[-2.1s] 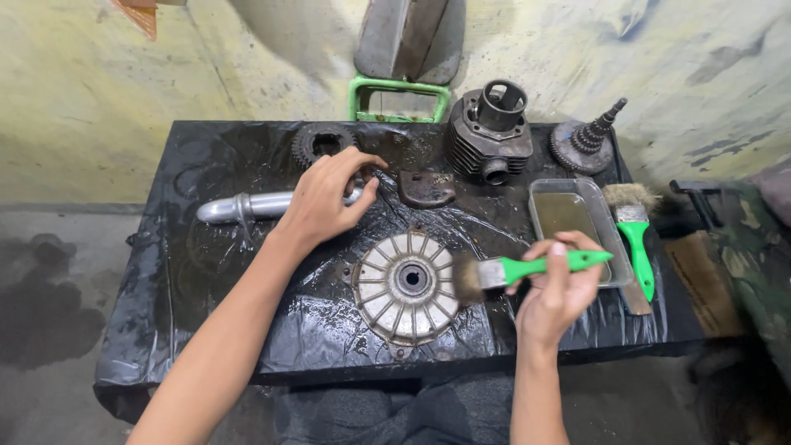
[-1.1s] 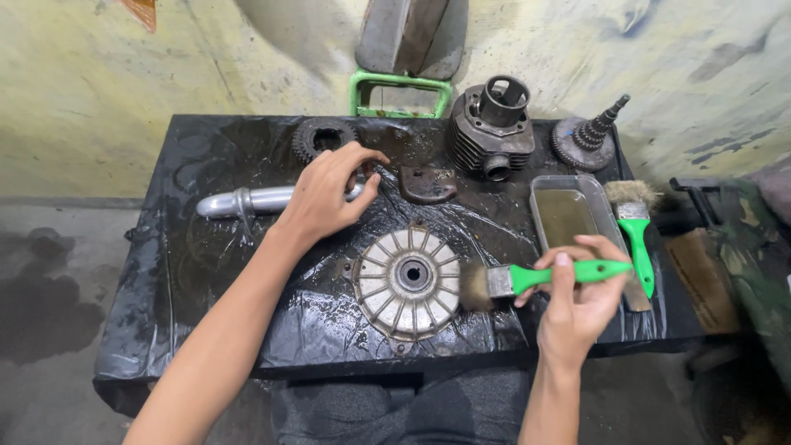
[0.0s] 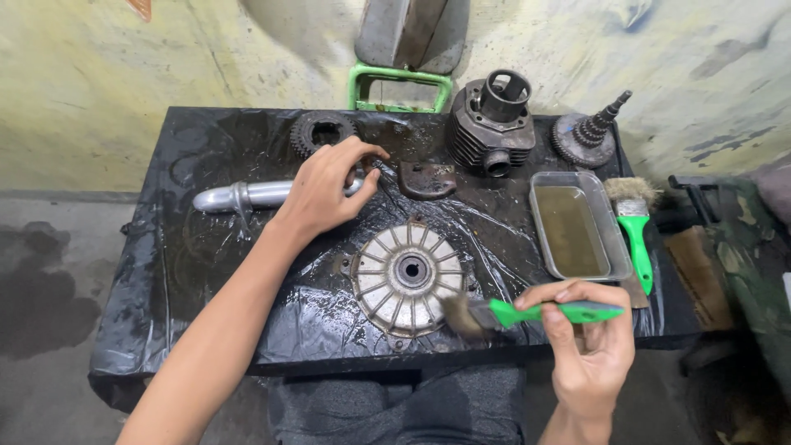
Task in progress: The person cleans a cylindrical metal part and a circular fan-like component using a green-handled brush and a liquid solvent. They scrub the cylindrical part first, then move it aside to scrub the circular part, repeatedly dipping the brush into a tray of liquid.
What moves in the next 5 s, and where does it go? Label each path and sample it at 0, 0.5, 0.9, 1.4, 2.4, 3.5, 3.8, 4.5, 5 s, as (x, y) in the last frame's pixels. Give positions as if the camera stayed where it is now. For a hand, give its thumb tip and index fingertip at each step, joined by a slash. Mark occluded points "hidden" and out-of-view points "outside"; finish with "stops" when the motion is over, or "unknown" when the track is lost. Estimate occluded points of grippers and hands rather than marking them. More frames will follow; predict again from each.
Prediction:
green-handled paintbrush: (524, 313) (505, 294) (516, 297) (513, 279) (515, 265) (506, 250) (512, 242) (460, 186) (466, 183)
right hand: (551, 307)/(569, 300) (534, 299)/(540, 298) (551, 295)/(554, 296) (544, 283)/(549, 280) (539, 266)/(552, 267) (533, 251)/(546, 250) (535, 243)/(549, 243) (463, 164)/(464, 153) (474, 149)/(474, 137)

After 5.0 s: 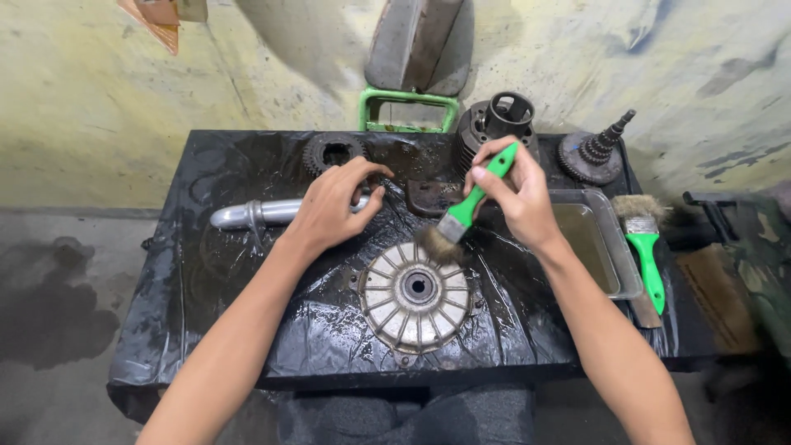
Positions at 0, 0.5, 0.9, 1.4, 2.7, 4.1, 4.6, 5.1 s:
green-handled paintbrush: (470, 203) (459, 203) (462, 201) (462, 199) (452, 210) (437, 211) stops
left hand: (385, 189)/(390, 172) (385, 190)/(388, 172) (384, 189)/(388, 172) (384, 190)/(388, 172) (376, 185)/(379, 168) stops
right hand: (476, 170)/(477, 159) (469, 178)/(470, 164) (478, 173)/(478, 163) (477, 174)/(478, 167) (469, 181)/(469, 174) (459, 186)/(458, 178) stops

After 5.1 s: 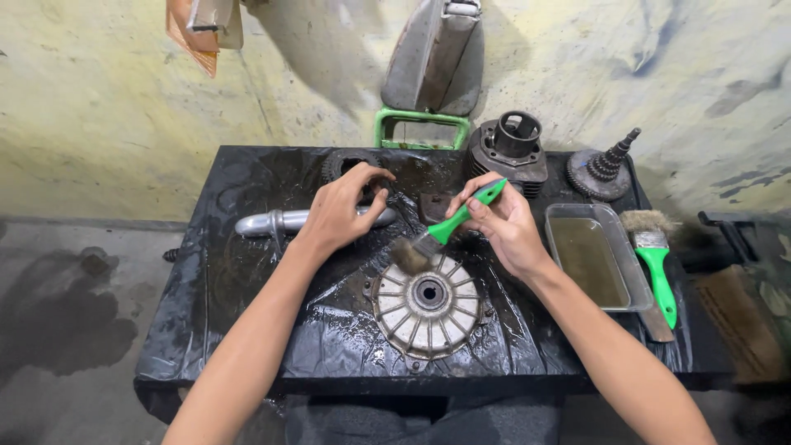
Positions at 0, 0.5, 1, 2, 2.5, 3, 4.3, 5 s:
green-handled paintbrush: (451, 224) (451, 225) (450, 225) (435, 234) (434, 244) (432, 245) (441, 253) (441, 266)
right hand: (469, 197)/(465, 194) (471, 197)/(467, 192) (468, 199)/(463, 190) (453, 211)/(449, 202) (451, 219)/(445, 217) (451, 221)/(444, 219) (461, 228)/(453, 223) (457, 243)/(446, 237)

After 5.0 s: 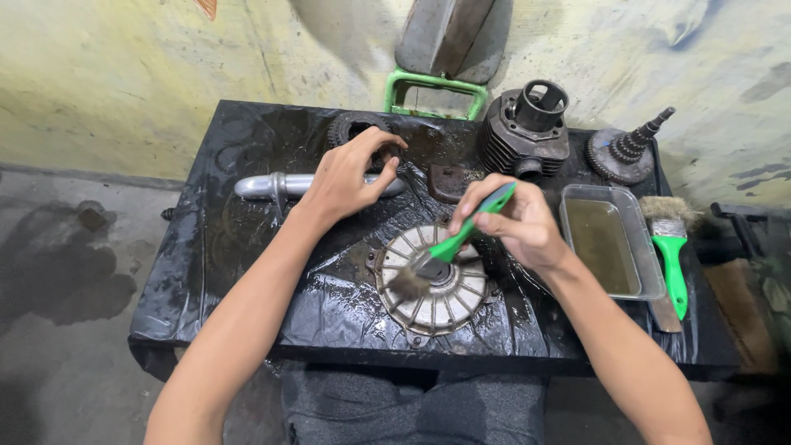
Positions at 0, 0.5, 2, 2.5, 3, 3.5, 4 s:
green-handled paintbrush: (454, 242) (446, 251) (454, 271) (463, 274) (470, 251) (474, 261) (491, 260)
right hand: (473, 219)/(461, 212) (466, 228)/(453, 223) (468, 248)/(455, 241) (473, 252)/(455, 238) (483, 225)/(468, 212) (484, 239)/(472, 232) (501, 240)/(488, 232)

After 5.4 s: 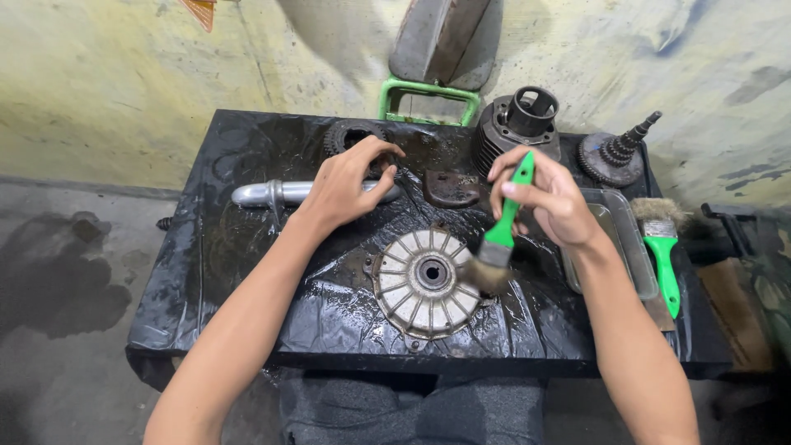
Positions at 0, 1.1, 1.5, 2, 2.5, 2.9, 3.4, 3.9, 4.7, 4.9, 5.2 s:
green-handled paintbrush: (504, 224) (500, 202) (503, 187) (480, 191) (466, 199) (457, 191) (453, 190) (442, 206) (435, 221) (447, 221) (444, 222)
left hand: (397, 167)/(402, 151) (398, 167)/(402, 150) (398, 167)/(403, 150) (399, 168)/(404, 149) (398, 167)/(404, 150) (399, 167)/(403, 151) (398, 166)/(403, 150) (380, 152)/(390, 140) stops
right hand: (506, 186)/(493, 171) (511, 163)/(511, 142) (524, 150)/(528, 126) (504, 161)/(505, 138) (495, 167)/(486, 149) (481, 173)/(479, 171) (480, 170)/(476, 171) (471, 182)/(463, 184) (463, 197)/(453, 204) (475, 194)/(463, 202) (473, 196)/(461, 202)

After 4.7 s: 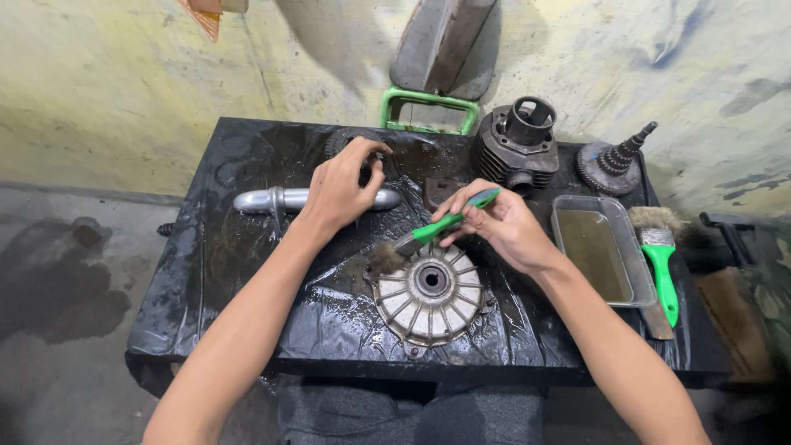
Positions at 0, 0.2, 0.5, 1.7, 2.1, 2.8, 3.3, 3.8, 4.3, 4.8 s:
green-handled paintbrush: (434, 230) (445, 230) (442, 231) (449, 231) (440, 240) (442, 237) (439, 239) (416, 250) (419, 251) (443, 248)
right hand: (462, 206)/(452, 213) (473, 203)/(462, 211) (471, 205)/(460, 210) (478, 205)/(468, 212) (469, 216)/(460, 222) (473, 209)/(462, 216) (466, 216)/(456, 220) (450, 230)/(440, 235) (453, 232)/(443, 235) (470, 226)/(463, 230)

